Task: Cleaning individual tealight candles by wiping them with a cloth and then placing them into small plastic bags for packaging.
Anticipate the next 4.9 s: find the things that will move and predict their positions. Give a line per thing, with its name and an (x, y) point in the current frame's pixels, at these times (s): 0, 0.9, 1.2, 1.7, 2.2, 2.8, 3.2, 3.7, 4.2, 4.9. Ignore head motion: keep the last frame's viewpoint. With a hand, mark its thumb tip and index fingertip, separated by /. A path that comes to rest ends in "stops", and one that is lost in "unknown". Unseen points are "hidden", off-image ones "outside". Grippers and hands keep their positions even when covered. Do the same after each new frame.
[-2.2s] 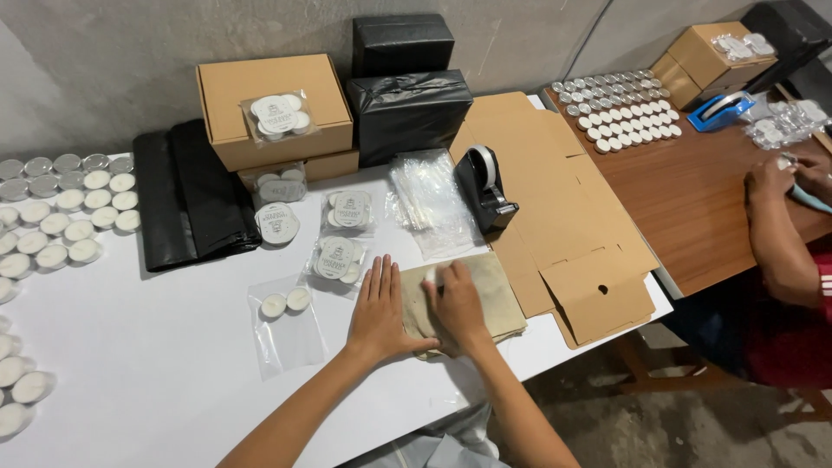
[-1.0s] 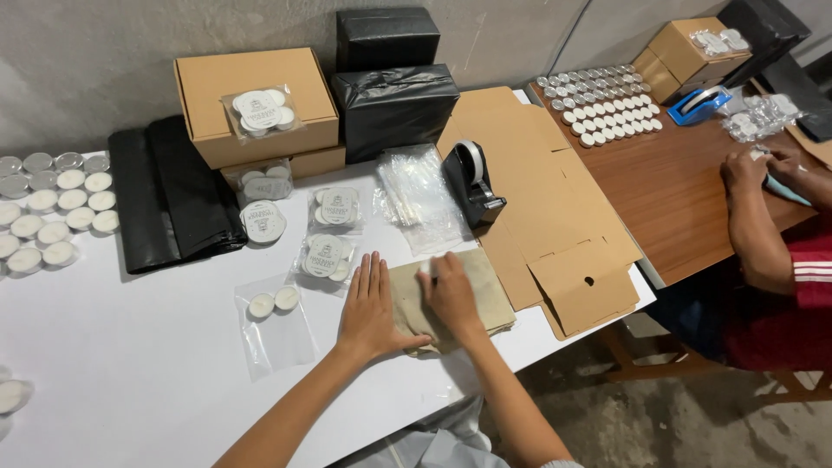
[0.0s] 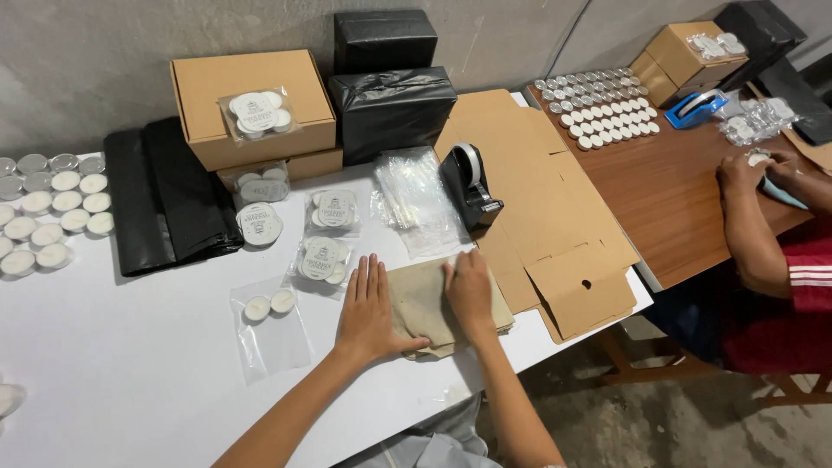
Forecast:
white tealight candle: (451, 263) (445, 264) (457, 261) (469, 260) (427, 296) (420, 303) (436, 288) (416, 294) (434, 270) (429, 265)
right hand: (447, 264)/(457, 262) (437, 266)/(450, 264) (449, 262)/(462, 258) (460, 262)/(474, 257) (425, 310)/(424, 282) (417, 314)/(417, 291) (431, 298)/(438, 275) (413, 308)/(418, 285) (425, 279)/(441, 271) (421, 275)/(435, 268)

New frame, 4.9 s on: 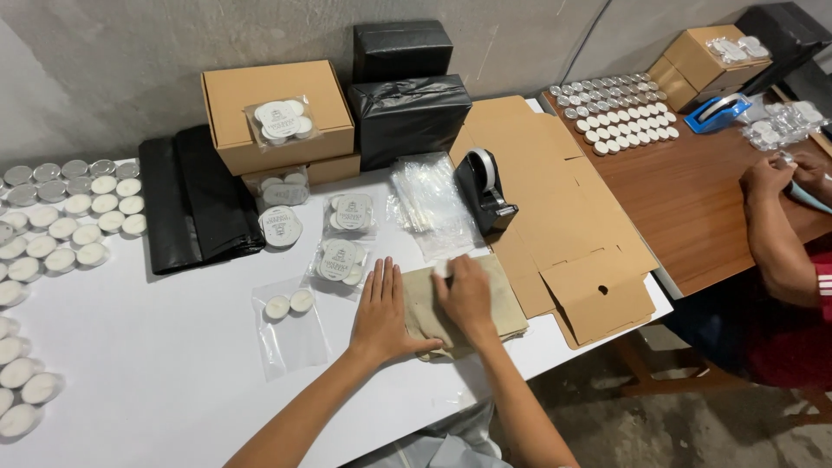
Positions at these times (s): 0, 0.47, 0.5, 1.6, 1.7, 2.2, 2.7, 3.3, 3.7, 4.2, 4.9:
white tealight candle: (443, 269) (481, 262) (483, 262) (423, 290) (454, 276) (458, 273) (435, 312) (425, 295) (422, 280) (475, 268) (479, 264)
right hand: (436, 278)/(449, 272) (467, 269)/(481, 265) (475, 267)/(490, 263) (416, 301)/(431, 291) (448, 284)/(461, 278) (451, 283)/(463, 272) (438, 323)/(436, 305) (427, 307)/(432, 296) (420, 291)/(425, 270) (470, 272)/(478, 271) (471, 265)/(486, 264)

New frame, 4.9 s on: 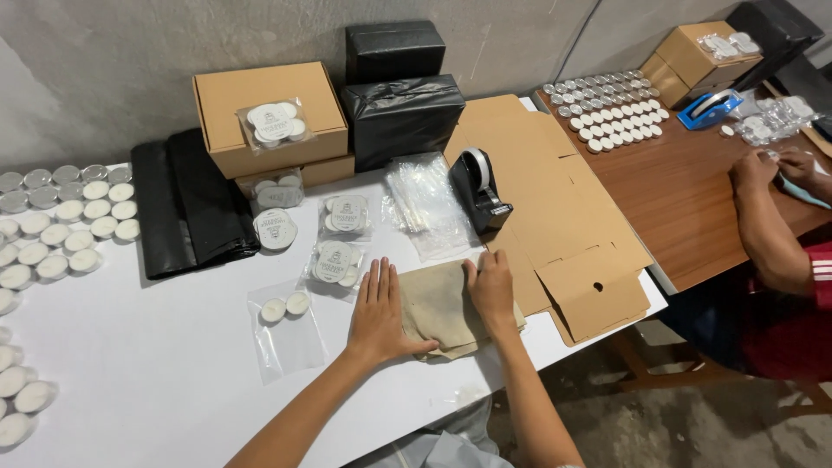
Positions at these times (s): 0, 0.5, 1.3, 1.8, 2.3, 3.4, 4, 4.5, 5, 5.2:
white tealight candle: (474, 263) (469, 264) (454, 279) (479, 279) (441, 286) (408, 291) stops
left hand: (440, 350)/(395, 270) (441, 349)/(395, 269) (439, 348)/(396, 270) (439, 349)/(396, 270) (431, 315)/(400, 265) (417, 303)/(408, 280) stops
right hand: (467, 263)/(481, 262) (462, 266)/(472, 267) (444, 286)/(460, 272) (471, 282)/(489, 281) (436, 297)/(442, 276) (424, 326)/(425, 322) (431, 295)/(427, 283) (438, 294)/(421, 285) stops

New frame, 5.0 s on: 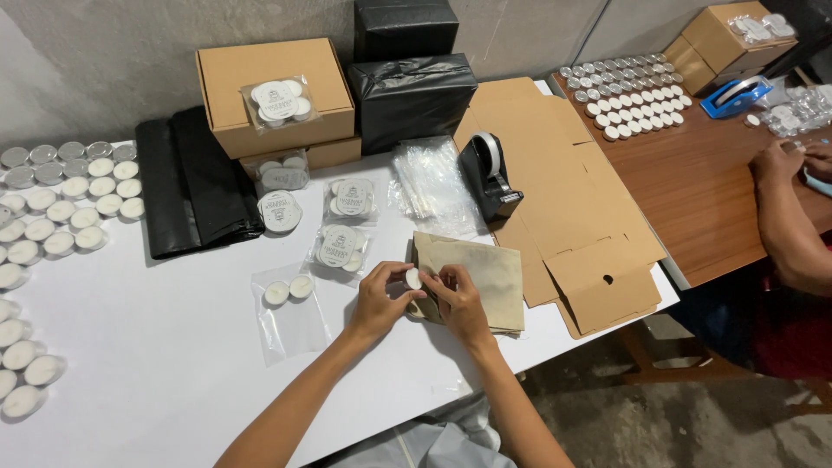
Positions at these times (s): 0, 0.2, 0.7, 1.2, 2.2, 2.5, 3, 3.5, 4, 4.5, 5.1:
white tealight candle: (413, 278) (411, 278) (414, 279) (416, 278) (423, 280) (437, 276) (442, 272) (444, 287) (471, 300) (488, 274) (459, 306)
left hand: (427, 294)/(410, 267) (425, 292)/(408, 266) (424, 292)/(413, 266) (425, 292)/(414, 267) (430, 302)/(408, 263) (431, 321)/(420, 302) (432, 323)/(416, 321) (434, 318)/(411, 255) (431, 320)/(408, 255) (431, 322)/(407, 255) (434, 307)/(408, 255)
right hand: (439, 281)/(421, 275) (442, 281)/(424, 274) (438, 281)/(420, 277) (443, 277)/(426, 267) (421, 292)/(421, 270) (429, 284)/(435, 263) (434, 279)/(442, 261) (437, 298)/(449, 283) (461, 308)/(475, 300) (478, 280)/(496, 276) (447, 315)/(464, 305)

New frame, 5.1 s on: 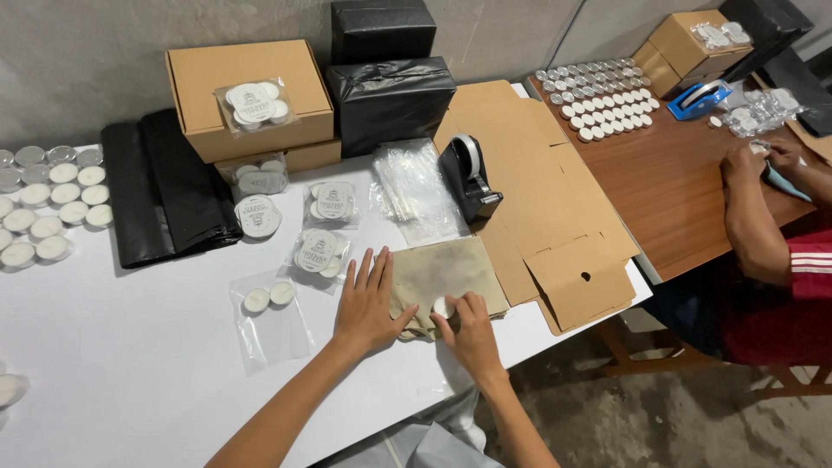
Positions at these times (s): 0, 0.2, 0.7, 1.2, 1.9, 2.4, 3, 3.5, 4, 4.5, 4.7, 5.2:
white tealight candle: (443, 307) (453, 304) (447, 305) (462, 283) (416, 273) (417, 262) (462, 258) (428, 292) (451, 275) (431, 277) (384, 294) (287, 323)
left hand: (418, 309)/(391, 258) (415, 309)/(390, 257) (418, 316)/(383, 256) (419, 319)/(383, 257) (417, 320)/(384, 256) (418, 321)/(385, 257) (421, 320)/(386, 257) (422, 319)/(386, 258) (423, 319)/(386, 258) (408, 347)/(398, 310) (308, 378)/(292, 344) (284, 379)/(263, 353)
right hand: (432, 316)/(448, 305) (442, 313)/(457, 304) (438, 314)/(453, 304) (451, 288)/(467, 287) (407, 282)/(424, 275) (406, 270)/(422, 265) (452, 262)/(468, 259) (418, 302)/(433, 293) (442, 286)/(457, 278) (427, 285)/(436, 270) (381, 308)/(384, 280) (293, 339)/(274, 309)

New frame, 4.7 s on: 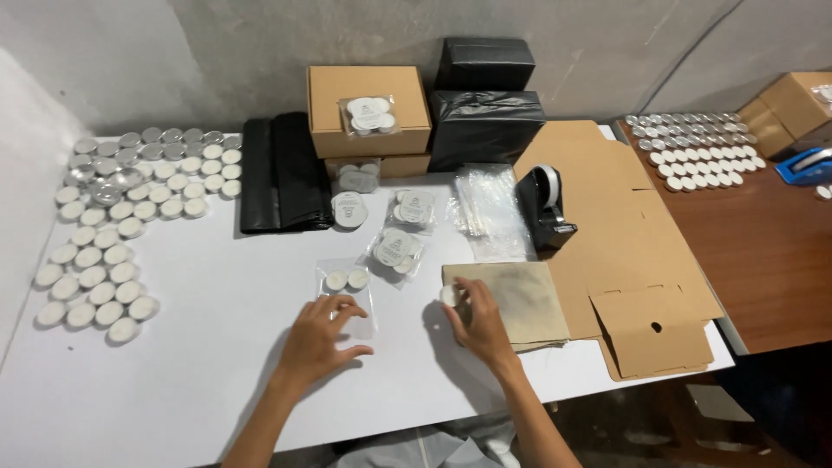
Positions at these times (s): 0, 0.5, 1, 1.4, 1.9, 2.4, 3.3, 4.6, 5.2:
white tealight candle: (451, 295) (366, 296) (371, 291) (371, 289) (356, 313) (363, 302) (341, 286) (355, 277) (355, 275)
clear plastic bag with tealights: (346, 298) (346, 298) (338, 293) (338, 289) (337, 286) (344, 281) (337, 274) (347, 276) (340, 280)
left hand: (370, 351)/(363, 317) (349, 346)/(336, 319) (334, 317)/(333, 316) (329, 303)/(331, 291) (338, 300)/(332, 289) (353, 312)/(352, 301) (328, 306)/(329, 304) (325, 314)/(343, 305) (340, 322)/(336, 295)
right hand: (445, 307)/(454, 282) (366, 312)/(358, 281) (368, 305)/(367, 276) (369, 304)/(372, 275) (356, 324)/(348, 308) (365, 312)/(361, 298) (345, 325)/(341, 299) (350, 306)/(359, 291) (359, 311)/(365, 290)

